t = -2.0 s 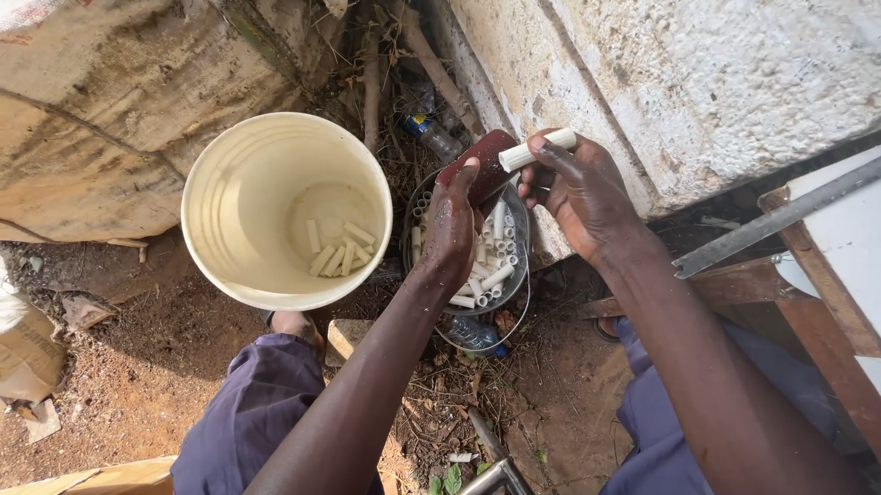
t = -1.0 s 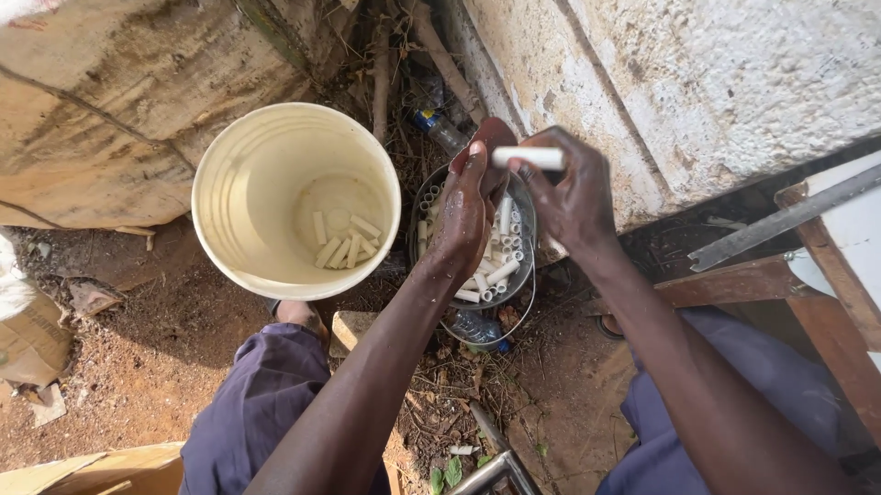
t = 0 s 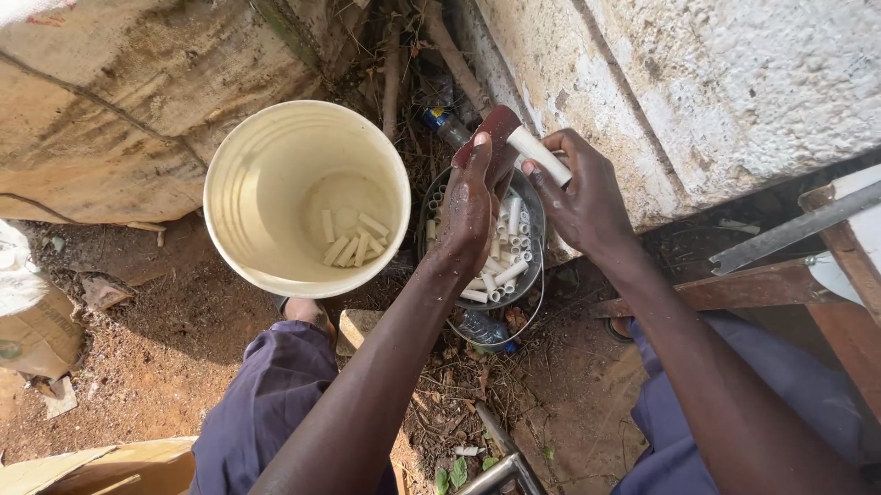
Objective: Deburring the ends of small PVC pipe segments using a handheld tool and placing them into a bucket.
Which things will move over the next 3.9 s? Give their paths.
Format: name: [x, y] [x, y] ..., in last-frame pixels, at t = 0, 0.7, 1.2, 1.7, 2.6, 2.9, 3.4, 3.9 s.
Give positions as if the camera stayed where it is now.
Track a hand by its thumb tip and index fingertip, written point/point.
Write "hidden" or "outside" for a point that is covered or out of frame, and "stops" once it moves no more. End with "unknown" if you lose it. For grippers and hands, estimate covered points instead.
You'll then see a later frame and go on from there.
short white PVC pipe segment: [540, 155] [532, 154] [525, 165] [510, 176] [529, 153] [515, 174] [539, 148] [522, 162]
dark red sandpaper piece: [493, 140] [487, 144] [474, 138] [481, 138] [493, 131] [495, 135] [492, 144] [495, 136]
left hand: [482, 134]/[490, 131] [469, 130]/[483, 131] [457, 126]/[466, 133] [473, 132]/[475, 135] [471, 131]/[478, 121] [478, 130]/[488, 131] [476, 128]/[486, 126] [484, 126]/[482, 126]
right hand: [529, 157]/[530, 153] [518, 153]/[522, 170] [532, 142]/[507, 182] [508, 180]/[513, 160] [523, 149]/[516, 162] [530, 167]/[514, 183] [525, 146]/[536, 157] [525, 153]/[519, 180]

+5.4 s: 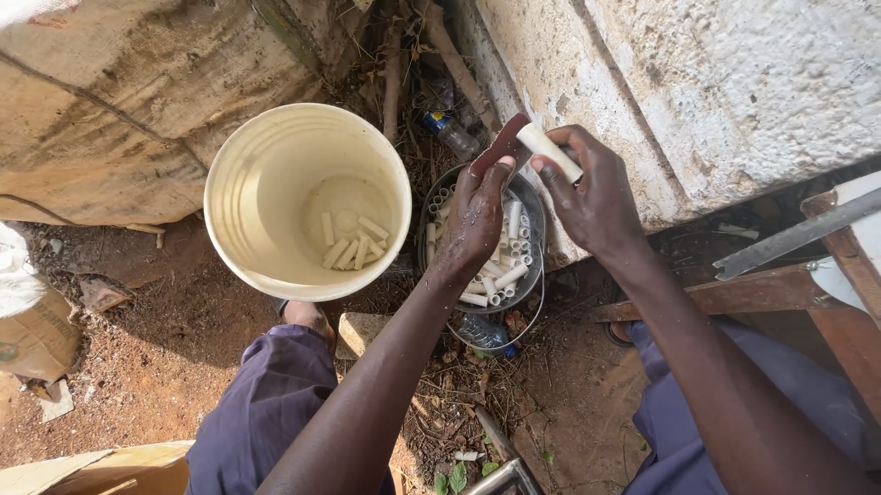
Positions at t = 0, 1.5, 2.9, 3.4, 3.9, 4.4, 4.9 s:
short white PVC pipe segment: [549, 153] [547, 158] [537, 153] [541, 164] [527, 170] [550, 148] [546, 152]
dark red sandpaper piece: [498, 147] [501, 145] [508, 132] [503, 136] [504, 135] [506, 148] [508, 142]
left hand: [511, 156]/[501, 150] [510, 155]/[503, 150] [524, 131]/[538, 102] [519, 130]/[543, 130] [476, 145]/[480, 106] [483, 148]/[494, 148] [497, 136]/[502, 135]
right hand: [537, 154]/[536, 147] [536, 162]/[535, 153] [536, 152]/[526, 156] [516, 159]/[519, 151] [521, 167]/[512, 187] [536, 148]/[549, 143] [546, 152]/[540, 156]

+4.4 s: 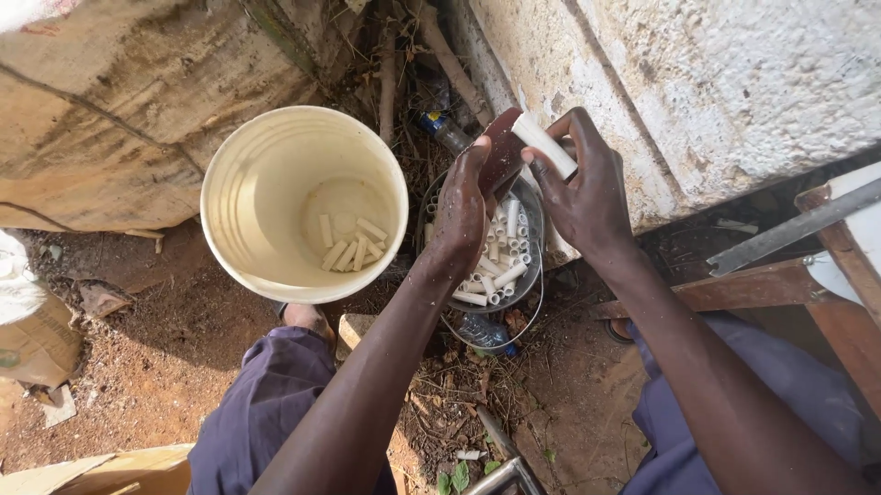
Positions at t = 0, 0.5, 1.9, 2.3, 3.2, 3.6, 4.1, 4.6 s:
short white PVC pipe segment: [544, 146] [540, 150] [540, 150] [543, 153] [553, 151] [541, 163] [536, 157] [519, 166]
dark red sandpaper piece: [500, 147] [502, 140] [499, 151] [498, 144] [484, 142] [482, 140] [483, 140] [488, 147]
left hand: [477, 147]/[488, 147] [490, 134]/[496, 134] [485, 142]/[490, 147] [481, 129]/[484, 135] [461, 133]/[469, 131] [461, 128]/[467, 127] [467, 125]/[472, 123] [472, 118]/[484, 124]
right hand: [529, 146]/[542, 141] [540, 150]/[534, 154] [532, 156]/[537, 147] [546, 136]/[532, 149] [530, 165]/[536, 148] [522, 154]/[525, 170] [517, 168]/[530, 139] [510, 162]/[509, 149]

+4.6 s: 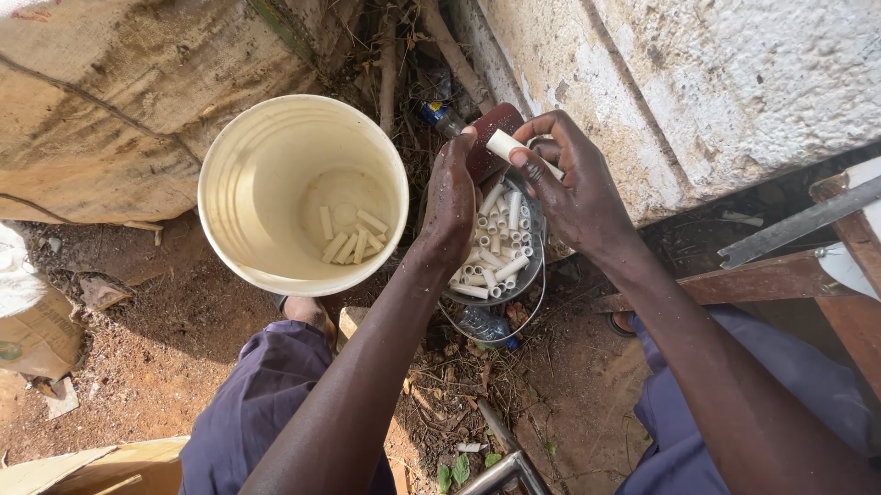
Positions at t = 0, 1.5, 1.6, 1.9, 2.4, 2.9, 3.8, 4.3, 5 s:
short white PVC pipe segment: [523, 157] [520, 160] [549, 130] [555, 132] [537, 147] [535, 190] hidden hidden [504, 223]
dark red sandpaper piece: [491, 138] [498, 140] [500, 143] [501, 141] [499, 133] [474, 182] hidden hidden [480, 226]
left hand: [475, 107]/[487, 114] [475, 132]/[503, 113] [484, 133]/[497, 124] [485, 130]/[493, 131] [491, 122]/[495, 122] [477, 190]/[481, 179] [478, 248]/[475, 255] [482, 231]/[476, 245] [483, 227]/[482, 234]
right hand: [513, 153]/[513, 140] [505, 167]/[518, 143] [533, 128]/[553, 116] [540, 138]/[556, 117] [527, 145]/[533, 127] [524, 199]/[523, 184] [492, 249]/[496, 242] [487, 254]/[494, 249] [492, 235]/[505, 223]

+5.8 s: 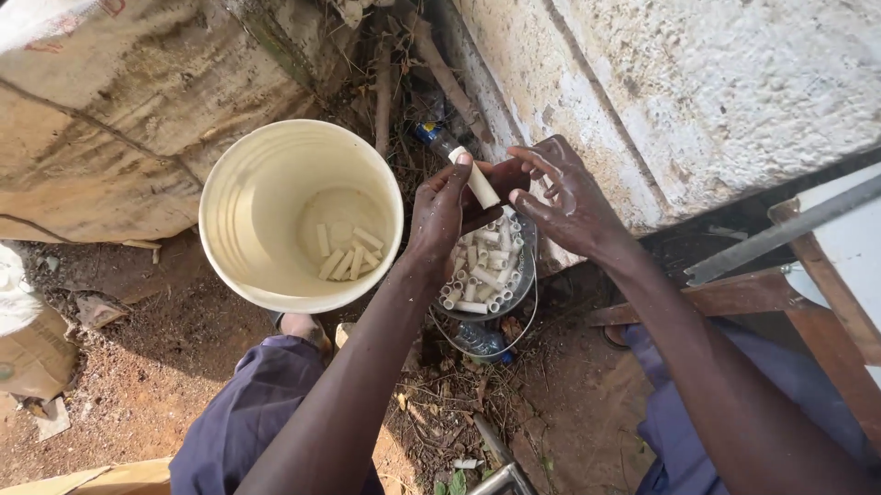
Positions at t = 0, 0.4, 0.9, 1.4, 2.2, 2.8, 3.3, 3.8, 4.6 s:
short white PVC pipe segment: [475, 179] [487, 186] [462, 185] [463, 193] [471, 180] [469, 182] [467, 184] [482, 189] [469, 187]
dark red sandpaper piece: [501, 184] [517, 193] [508, 169] [486, 206] [488, 171] hidden hidden hidden hidden
left hand: [469, 154]/[494, 168] [490, 167]/[512, 179] [460, 153]/[472, 144] [457, 167]/[483, 162] [461, 157]/[478, 148] [463, 152]/[486, 144] [464, 151]/[486, 149] [481, 153]/[494, 148] [414, 137]/[481, 150]
right hand: [513, 200]/[509, 151] [513, 216]/[516, 181] [493, 209]/[501, 173] [467, 223]/[467, 220] [501, 179]/[480, 163] [475, 212]/[459, 189] [478, 219]/[470, 207] [517, 206]/[507, 188] [470, 237]/[468, 223]

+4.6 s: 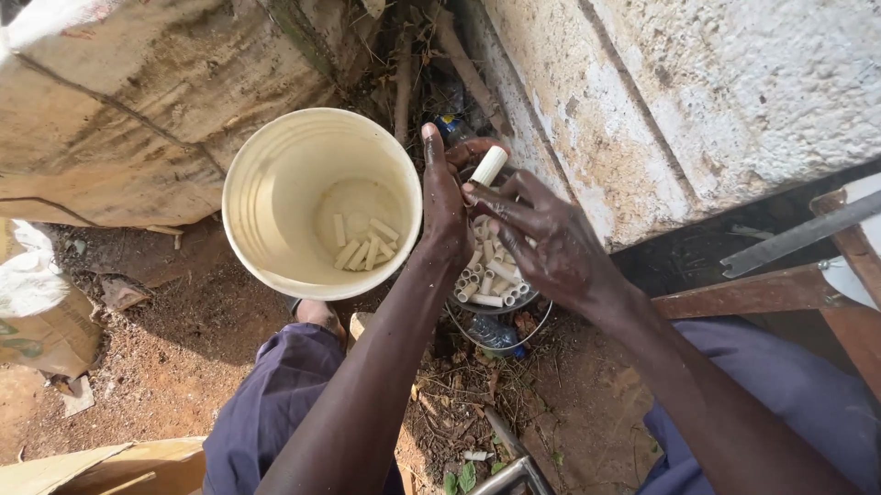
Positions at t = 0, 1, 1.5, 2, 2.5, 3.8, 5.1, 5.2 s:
short white PVC pipe segment: [483, 175] [482, 183] [482, 184] [511, 171] [495, 165] [479, 187] [482, 167] [486, 187]
dark red sandpaper piece: hidden hidden [510, 190] [543, 192] [532, 200] hidden hidden [504, 171]
left hand: [429, 123]/[496, 137] [396, 133]/[494, 114] [410, 123]/[486, 98] [493, 126]/[492, 93] [474, 149]/[510, 134] [410, 136]/[495, 139] [478, 149]/[519, 125] [488, 157]/[527, 131]
right hand: [485, 226]/[482, 212] [506, 190]/[490, 167] [489, 214]/[505, 165] [520, 190]/[569, 145] [524, 179]/[524, 149] [505, 173]/[485, 153] [483, 214]/[471, 192] [504, 190]/[496, 154]

